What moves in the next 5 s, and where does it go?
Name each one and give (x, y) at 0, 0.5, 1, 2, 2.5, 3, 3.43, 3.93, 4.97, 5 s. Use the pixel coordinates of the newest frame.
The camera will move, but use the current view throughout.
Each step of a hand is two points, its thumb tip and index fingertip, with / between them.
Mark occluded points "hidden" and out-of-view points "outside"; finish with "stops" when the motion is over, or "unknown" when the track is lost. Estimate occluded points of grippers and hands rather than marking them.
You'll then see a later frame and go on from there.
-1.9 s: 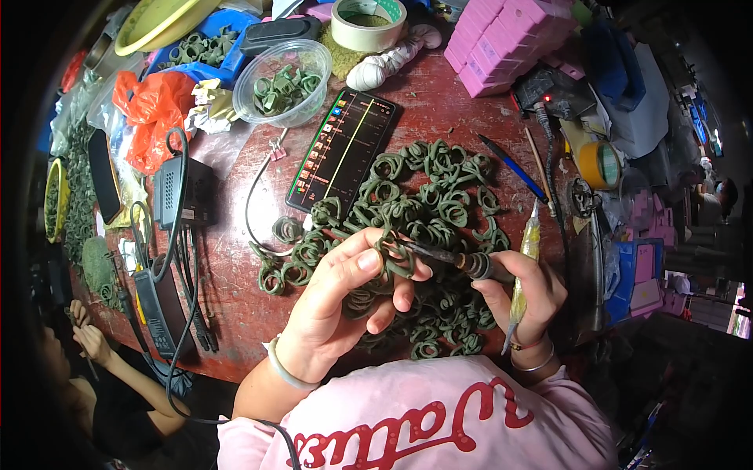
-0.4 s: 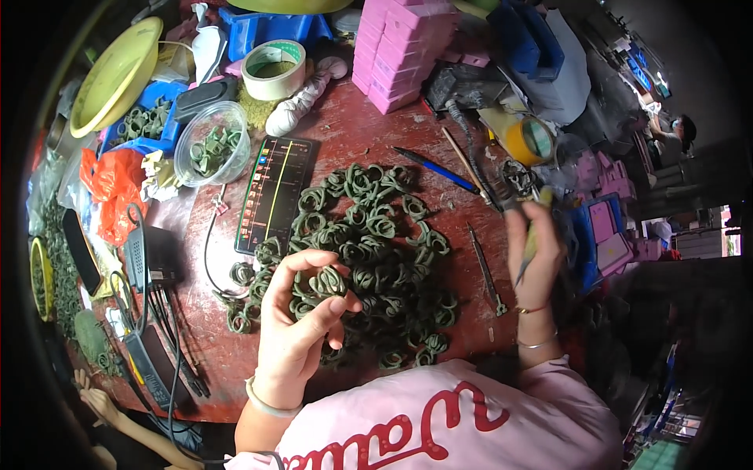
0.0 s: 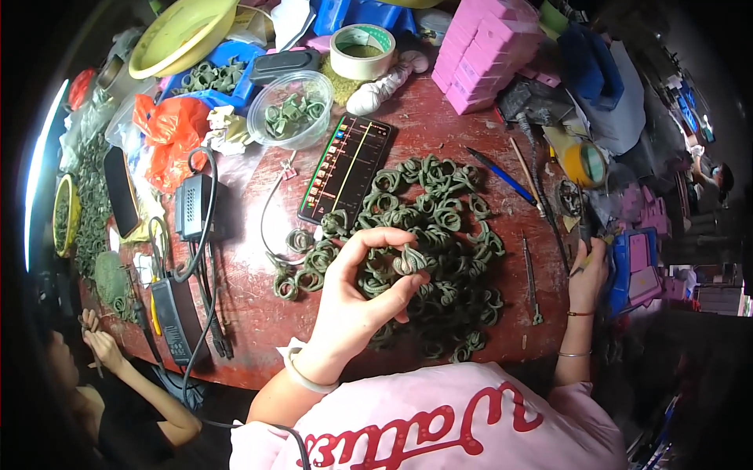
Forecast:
green wax ring: (411, 261) (405, 261) (402, 279) (413, 260) (417, 260) (422, 265) (420, 260) (428, 267) stops
yellow-handled carving tool: (585, 258) (594, 251) (485, 219) (487, 296) (491, 318) (487, 328) (499, 323) (494, 325) (499, 316) (499, 316)
handful of green wax rings: (375, 280) (372, 275) (373, 280) (376, 277) (379, 281) (387, 287) (386, 285) (392, 288) stops
left hand: (415, 281)/(405, 240) (413, 282)/(402, 239) (393, 279)/(394, 268) (414, 283)/(407, 243) (421, 283)/(414, 243) (423, 286)/(417, 251) (425, 286)/(416, 249) (427, 288)/(417, 254) stops
right hand: (584, 241)/(591, 237) (581, 233)/(590, 229) (461, 223)/(466, 209) (484, 353)/(459, 274) (442, 318)/(447, 286) (437, 316)/(440, 287) (446, 312)/(458, 282) (446, 307)/(448, 284) (450, 304)/(450, 294) (452, 304)/(450, 293)

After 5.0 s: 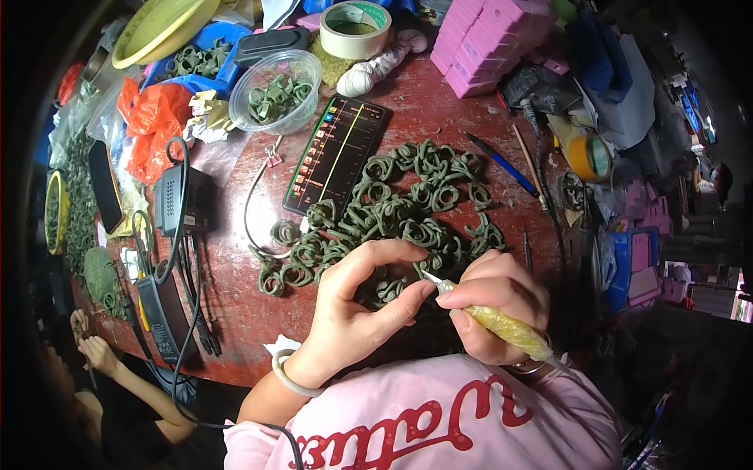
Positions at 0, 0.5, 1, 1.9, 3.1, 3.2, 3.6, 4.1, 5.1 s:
green wax ring: (428, 267) (429, 278) (431, 267) (427, 275) (410, 256) (404, 251) (399, 253) stops
black soldering iron: (589, 235) (589, 235) (589, 235) (589, 235) (596, 218) (559, 245) (482, 273) (468, 272) (465, 270)
yellow-handled carving tool: (501, 324) (504, 325) (506, 328) (498, 328) (595, 273) (565, 295) (517, 291) (508, 289) (505, 289)
handful of green wax rings: (386, 287) (391, 295) (385, 288) (391, 292) (372, 282) (367, 278) stops
left hand: (424, 292)/(416, 254) (428, 297)/(425, 266) (429, 292)/(424, 254) (427, 295)/(427, 262) (412, 279)/(388, 250) (407, 273)/(382, 245) (404, 268)/(376, 245) (406, 270)/(377, 245) (401, 268)/(370, 242)
right hand: (450, 308)/(448, 297) (459, 308)/(452, 296) (461, 311)/(453, 300) (454, 311)/(448, 297) (579, 234)/(596, 228) (536, 250)/(564, 234) (470, 290)/(497, 254) (457, 289)/(484, 254) (459, 289)/(484, 255)

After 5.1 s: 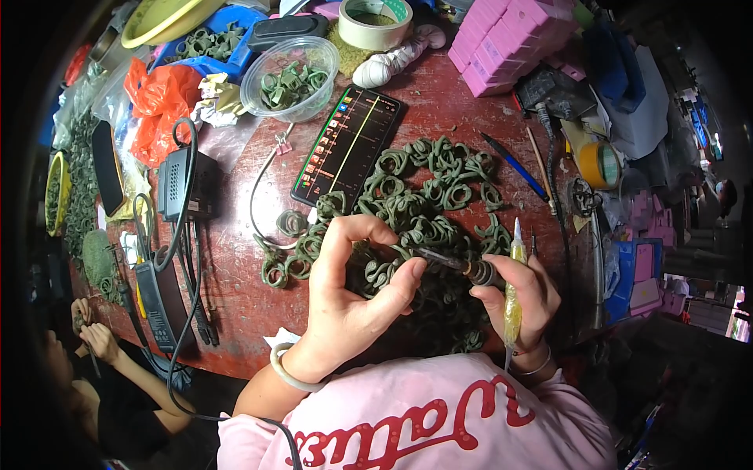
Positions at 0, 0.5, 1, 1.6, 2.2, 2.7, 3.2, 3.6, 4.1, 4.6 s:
black soldering iron: (476, 270) (478, 272) (477, 272) (503, 271) (482, 276) (477, 273) (479, 275) (511, 279) (512, 276) (493, 271)
yellow-handled carving tool: (514, 291) (515, 292) (515, 294) (532, 293) (520, 294) (515, 293) (515, 294) (536, 296) (536, 294) (526, 292)
left hand: (411, 265)/(381, 237) (409, 266)/(383, 238) (413, 270)/(385, 241) (420, 273)/(395, 223) (412, 261)/(387, 221) (413, 262)/(389, 226) (415, 266)/(390, 230) (416, 271)/(394, 219) (400, 254)/(403, 218) (371, 232)/(408, 226)
right hand: (467, 290)/(494, 256) (464, 289)/(494, 257) (469, 292)/(495, 257) (483, 287)/(514, 256) (471, 294)/(499, 260) (466, 291)/(496, 258) (467, 294)/(498, 259) (486, 293)/(521, 261) (488, 289)/(521, 259) (476, 287)/(509, 256)

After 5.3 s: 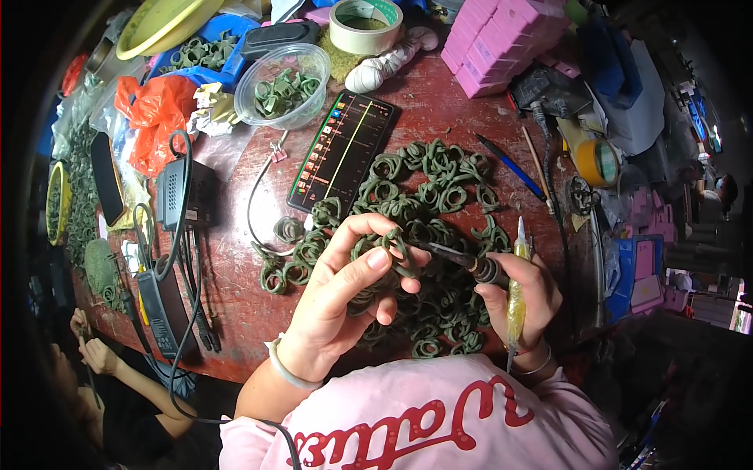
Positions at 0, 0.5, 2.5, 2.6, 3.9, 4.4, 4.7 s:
black soldering iron: (484, 269) (474, 270) (471, 272) (471, 272) (484, 270) (495, 258) (494, 258)
handful of green wax rings: (366, 289) (365, 295) (363, 296) (364, 296) (365, 297) (363, 264) (366, 271)
right hand: (467, 285)/(498, 256) (464, 289)/(492, 257) (461, 289)/(491, 259) (461, 289)/(490, 260) (468, 284)/(499, 256) (481, 271)/(511, 247) (480, 273)/(508, 248)

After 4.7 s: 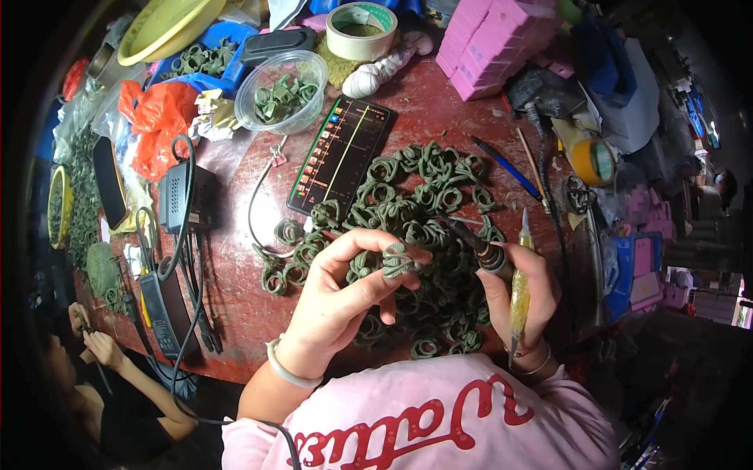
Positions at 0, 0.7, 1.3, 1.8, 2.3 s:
green wax ring: (398, 262) (424, 286) (398, 252) (382, 247) (380, 245)
black soldering iron: (489, 256) (453, 269) (488, 247) (472, 244) (469, 247)
yellow-handled carving tool: (521, 286) (504, 288) (526, 274) (516, 269) (514, 273)
handful of green wax rings: (364, 269) (391, 295) (366, 272) (350, 269) (348, 266)
left hand: (392, 274)/(395, 249) (426, 314)/(427, 286) (408, 278)/(393, 264) (397, 277)/(377, 256) (392, 278)/(370, 257)
right hand: (476, 271)/(503, 246) (454, 283)/(463, 256) (477, 266)/(499, 236) (469, 264)/(490, 240) (467, 264)/(489, 241)

